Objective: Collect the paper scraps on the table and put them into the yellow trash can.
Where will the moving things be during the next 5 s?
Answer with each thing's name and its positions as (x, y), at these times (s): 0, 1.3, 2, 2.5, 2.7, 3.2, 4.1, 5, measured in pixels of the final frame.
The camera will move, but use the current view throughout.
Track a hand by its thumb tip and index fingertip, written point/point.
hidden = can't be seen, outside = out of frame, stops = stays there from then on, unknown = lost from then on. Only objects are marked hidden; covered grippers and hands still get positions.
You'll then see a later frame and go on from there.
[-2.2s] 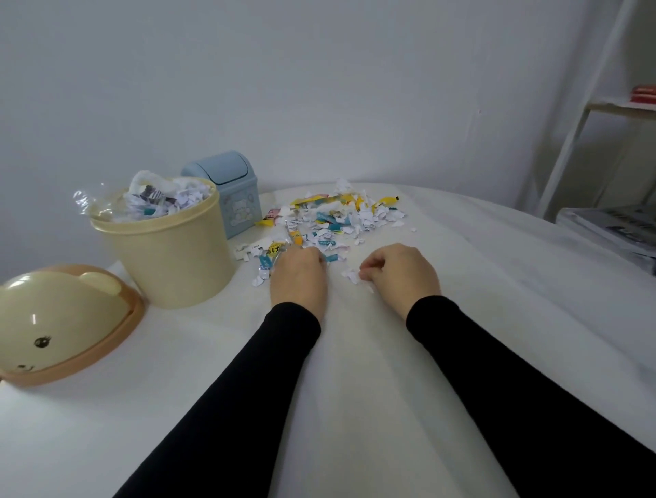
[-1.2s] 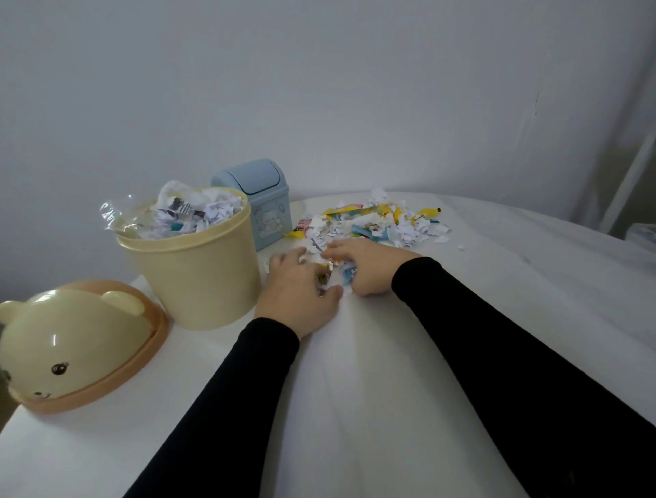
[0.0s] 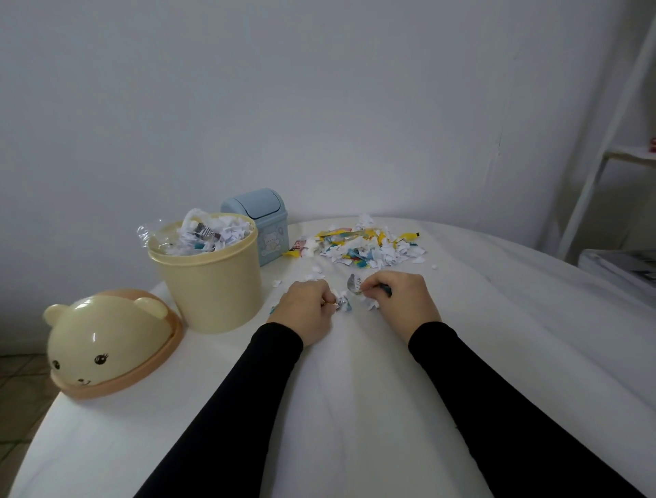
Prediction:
handful of paper scraps: (344, 296) (233, 189) (149, 194) (157, 224) (154, 214) (116, 234) stops
white crumpled tissue: hidden hidden (223, 291) (223, 291) (223, 291) (223, 291) (245, 321) (178, 222)
left hand: (331, 304)/(333, 305) (266, 212)/(258, 185) (201, 209)/(181, 183) (181, 219)/(192, 221) (188, 230)/(183, 241) (180, 258)/(172, 251) (216, 327)/(223, 328) (147, 215)/(140, 209)
right hand: (374, 290)/(362, 289) (317, 166)/(299, 164) (215, 217)/(205, 205) (240, 223)/(211, 231) (223, 220)/(203, 217) (260, 256)/(271, 253) (274, 304)/(273, 298) (214, 214)/(213, 215)

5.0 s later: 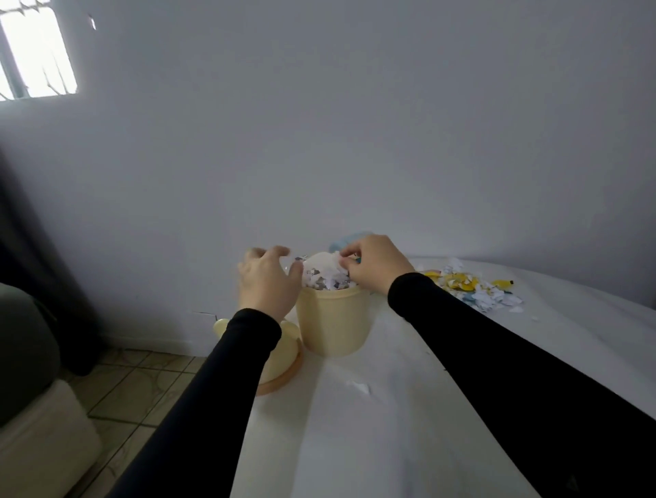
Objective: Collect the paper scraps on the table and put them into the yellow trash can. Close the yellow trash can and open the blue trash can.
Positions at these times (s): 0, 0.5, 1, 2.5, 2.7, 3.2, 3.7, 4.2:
yellow bear-face lid: (277, 354) (277, 354) (277, 354) (277, 354) (247, 363) (245, 354) (273, 288) (297, 254)
left hand: (298, 257)/(287, 251) (307, 274)/(314, 286) (318, 270)/(319, 265) (290, 326)/(239, 295) (307, 353)/(231, 319) (303, 346)/(233, 317) (332, 297)/(244, 253) (338, 252)/(266, 221)
right hand: (343, 258)/(339, 257) (340, 276)/(335, 267) (364, 255)/(358, 250) (311, 320)/(367, 264) (308, 319)/(366, 265) (309, 320)/(366, 264) (304, 316)/(364, 267) (299, 323)/(360, 272)

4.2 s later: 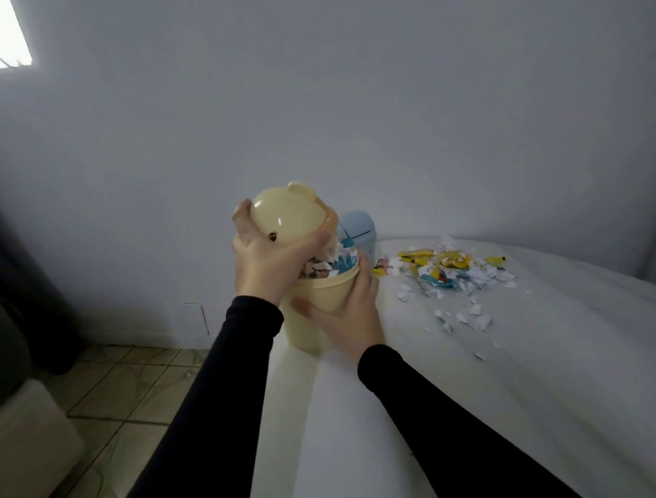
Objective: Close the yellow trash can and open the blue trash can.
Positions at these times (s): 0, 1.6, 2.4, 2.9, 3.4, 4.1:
blue trash can body: (366, 252) (366, 252) hidden hidden (401, 240) (385, 345)
blue swing lid: (356, 227) (356, 227) (356, 227) (356, 227) (383, 214) (357, 298)
left hand: (333, 225)/(252, 195) (339, 251)/(269, 204) (392, 260)/(390, 240) (377, 222)/(346, 196) (390, 223)/(371, 194) (394, 340)/(335, 262)
right hand: (293, 305)/(355, 249) (293, 300)/(338, 243) (369, 277)/(373, 256) unknown

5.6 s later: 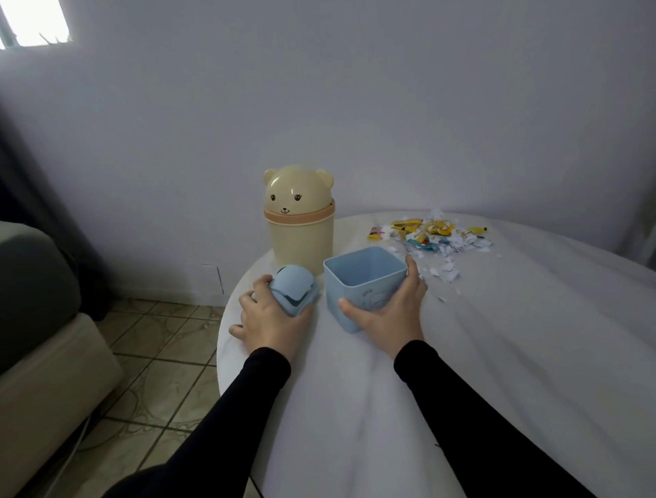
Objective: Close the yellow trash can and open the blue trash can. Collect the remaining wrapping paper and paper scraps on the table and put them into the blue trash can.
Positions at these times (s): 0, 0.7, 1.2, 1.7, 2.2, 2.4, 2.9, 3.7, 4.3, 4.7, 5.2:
blue trash can body: (364, 290) (353, 278) stops
blue swing lid: (292, 290) (272, 297) stops
bunch of yellow wrappers: (428, 229) (428, 229) (428, 229) (429, 231) (426, 242) (434, 252) (452, 262) (436, 282) (449, 286) (459, 296) (456, 304)
pile of white paper scraps: (454, 242) (454, 242) (454, 242) (443, 248) (440, 259) (448, 270) (478, 279) (457, 306) (476, 308) (489, 311) (487, 312)
long teal wrapper strip: (428, 246) (428, 246) (428, 246) (428, 246) (427, 253) (431, 268) (446, 285) (428, 318) (429, 315) (439, 323) (436, 330)
left hand: (310, 298)/(271, 276) (368, 316)/(355, 267) (451, 219)/(430, 216) (421, 205)/(392, 208) (445, 219)/(439, 220) (442, 232)/(441, 232) (434, 213)/(426, 217) (392, 236)/(383, 234) (428, 250)/(422, 262) (419, 260)/(407, 256) (453, 251)/(446, 252)
right hand: (342, 306)/(407, 255) (420, 275)/(441, 260) (493, 238)/(496, 233) (451, 222)/(466, 212) (437, 232)/(437, 222) (446, 235)/(443, 228) (486, 224)/(473, 222) (425, 225)/(428, 230) (462, 262)/(465, 272) (499, 263)/(502, 255) (475, 233)/(466, 238)

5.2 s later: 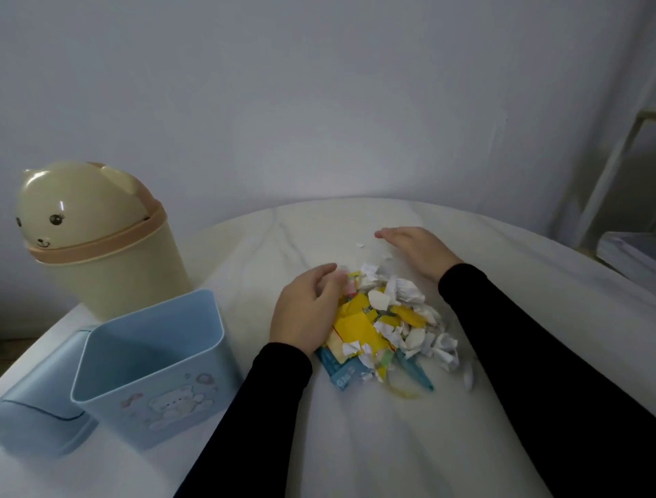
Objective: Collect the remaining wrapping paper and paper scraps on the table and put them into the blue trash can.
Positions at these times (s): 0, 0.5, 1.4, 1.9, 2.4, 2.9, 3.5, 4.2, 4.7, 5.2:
bunch of yellow wrappers: (367, 324) (364, 322) (375, 337) (377, 330) (375, 339) (373, 340) (372, 336) (374, 327) (376, 286) (326, 256)
pile of white paper scraps: (408, 327) (408, 323) (416, 338) (413, 334) (410, 356) (388, 400) (385, 406) (383, 404) (343, 414) (343, 414)
long teal wrapper strip: (340, 368) (340, 367) (345, 399) (342, 417) (335, 460) outside stops
left hand: (341, 269)/(339, 265) (345, 277)/(355, 275) (338, 287)/(344, 291) (378, 284)/(381, 287) (365, 305)/(369, 310) (393, 364)/(347, 353) (376, 373)/(367, 338) (361, 341)/(366, 310) (346, 300)/(340, 262) (276, 258)/(276, 266)
right hand: (379, 233)/(373, 237) (367, 237)/(364, 269) (417, 257)/(399, 270) (393, 247)/(390, 261) (412, 293)/(401, 299) (385, 339)/(394, 296) (385, 343)/(396, 318) (400, 326)/(405, 324) (437, 266)/(425, 269) (399, 200)/(387, 206)

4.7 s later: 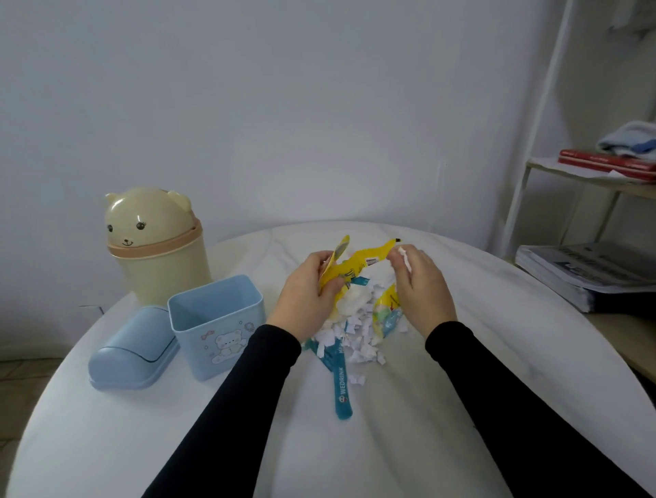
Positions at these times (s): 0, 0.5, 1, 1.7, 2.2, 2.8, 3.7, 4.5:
blue trash can body: (217, 327) (217, 327) (217, 327) (217, 327) (217, 327) (217, 327) (225, 321) (240, 323)
bunch of yellow wrappers: (357, 275) (322, 250) (217, 237) (219, 278) (215, 288) (226, 298) (226, 293) (240, 294)
left hand: (340, 274)/(335, 252) (302, 243)/(301, 248) (211, 233)/(215, 235) (210, 270)/(221, 254) (201, 253)/(219, 264) (220, 294)/(226, 304) (185, 274)/(204, 270) (229, 271)/(231, 270)
right hand: (394, 253)/(388, 258) (370, 211)/(363, 216) (247, 211)/(238, 208) (227, 262)/(218, 251) (216, 266)/(215, 259) (238, 281)/(230, 275) (200, 333)/(232, 266) (237, 333)/(236, 269)

